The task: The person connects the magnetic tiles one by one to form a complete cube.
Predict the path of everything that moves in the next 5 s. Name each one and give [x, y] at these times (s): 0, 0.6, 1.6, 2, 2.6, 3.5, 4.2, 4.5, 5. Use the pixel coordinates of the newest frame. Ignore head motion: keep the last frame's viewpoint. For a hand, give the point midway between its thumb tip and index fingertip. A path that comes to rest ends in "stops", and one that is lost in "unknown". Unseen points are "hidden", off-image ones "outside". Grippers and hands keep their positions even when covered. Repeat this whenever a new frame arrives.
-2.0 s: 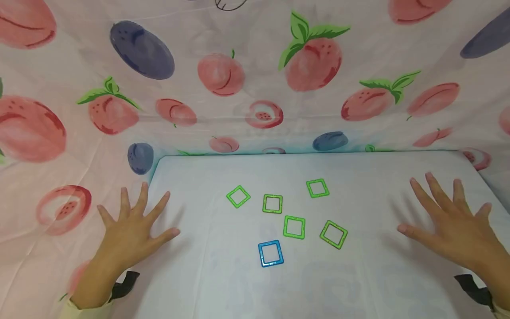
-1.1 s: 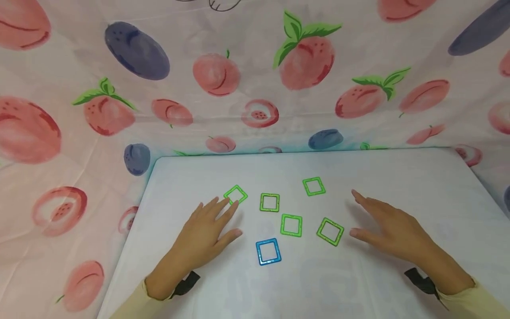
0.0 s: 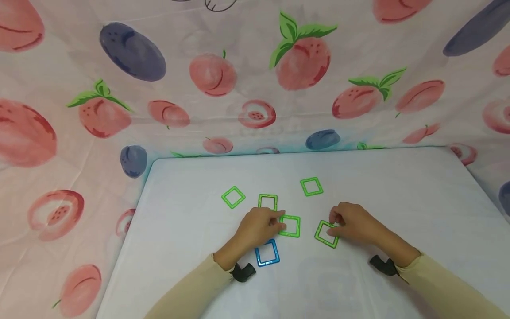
green tile with red back: [327, 234] [325, 229] [307, 223] [305, 223] [306, 222] [298, 216] [292, 220] stops
left hand: [287, 219] [285, 220] [286, 225] [286, 226] [287, 224] [289, 229] [287, 220] stops
right hand: [331, 228] [332, 227] [312, 224] [307, 223] [308, 226] [306, 219] [299, 219] [306, 200] [314, 202]

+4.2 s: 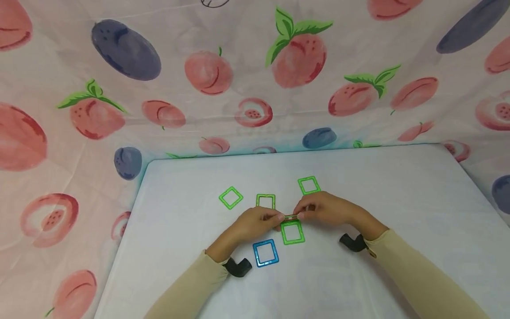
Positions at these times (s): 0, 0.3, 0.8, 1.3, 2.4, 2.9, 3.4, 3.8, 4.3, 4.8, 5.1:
green tile with red back: [291, 218] [293, 218] [293, 217] [294, 216] [292, 217] [291, 218] [287, 223] stops
green square magnetic tile: [309, 185] [308, 185] [312, 189] [311, 195] [307, 223] [306, 222] [300, 215] [293, 213] stops
right hand: [298, 217] [304, 198] [312, 200] [314, 201] [306, 219] [309, 225] [306, 215] [298, 210] [299, 210] [280, 266] [285, 270]

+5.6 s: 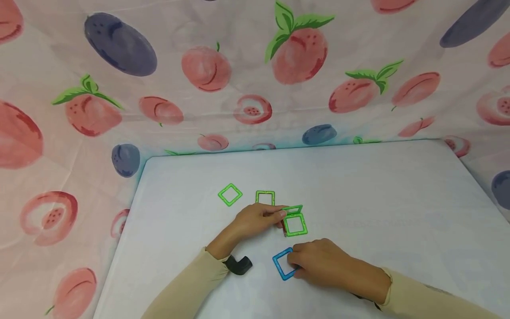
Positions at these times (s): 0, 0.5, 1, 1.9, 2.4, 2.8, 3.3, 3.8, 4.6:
blue square magnetic tile: [287, 263] [317, 241] [313, 216] [307, 212] [304, 208] stops
green tile with red back: [265, 199] [265, 199] [265, 199] [265, 199] [265, 199] [265, 199] [265, 199] [265, 199] [314, 190]
right hand: [297, 273] [320, 253] [318, 218] [310, 213] [308, 214] [308, 209] [306, 212] [292, 190] [317, 200]

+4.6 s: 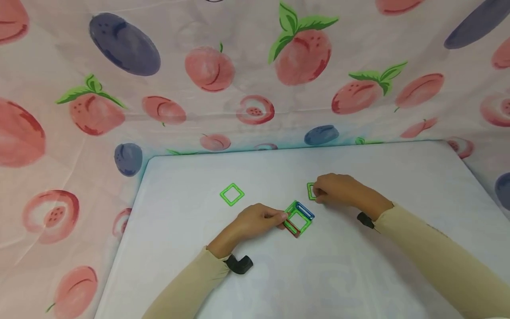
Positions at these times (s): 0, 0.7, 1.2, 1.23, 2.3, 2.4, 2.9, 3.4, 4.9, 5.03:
green square magnetic tile: [298, 222] [298, 226] stops
green tile with red back: [291, 228] [297, 236] [299, 239] [299, 239] [300, 240] [299, 239] [298, 242] [299, 242] stops
green square magnetic tile: [290, 211] [288, 220] [286, 225] stops
blue square magnetic tile: [304, 210] [301, 214] stops
green tile with red back: [316, 191] [327, 216] [314, 226] [314, 226] [311, 229] [310, 228] [308, 232] [309, 231] [309, 226] [310, 226]
green square magnetic tile: [232, 194] [232, 194] [232, 194] [232, 194] [232, 194] [232, 194] [232, 194] [232, 194] [286, 188] [298, 191]
left hand: [288, 219] [289, 232] [290, 236] [290, 235] [290, 235] [290, 235] [287, 230] [293, 221] [292, 215] [292, 216]
right hand: [318, 201] [327, 217] [316, 225] [316, 225] [307, 217] [304, 218] [305, 218] [305, 220] [294, 197] [304, 199]

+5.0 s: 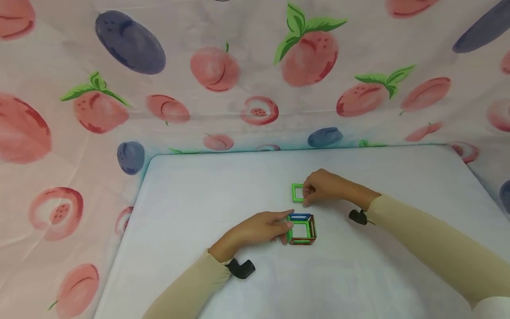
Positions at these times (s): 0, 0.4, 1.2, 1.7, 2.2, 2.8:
green square magnetic tile: [300, 193] [309, 206] [302, 228] stops
right hand: [306, 202] [316, 219] [311, 221] [313, 232] [303, 217] [306, 215]

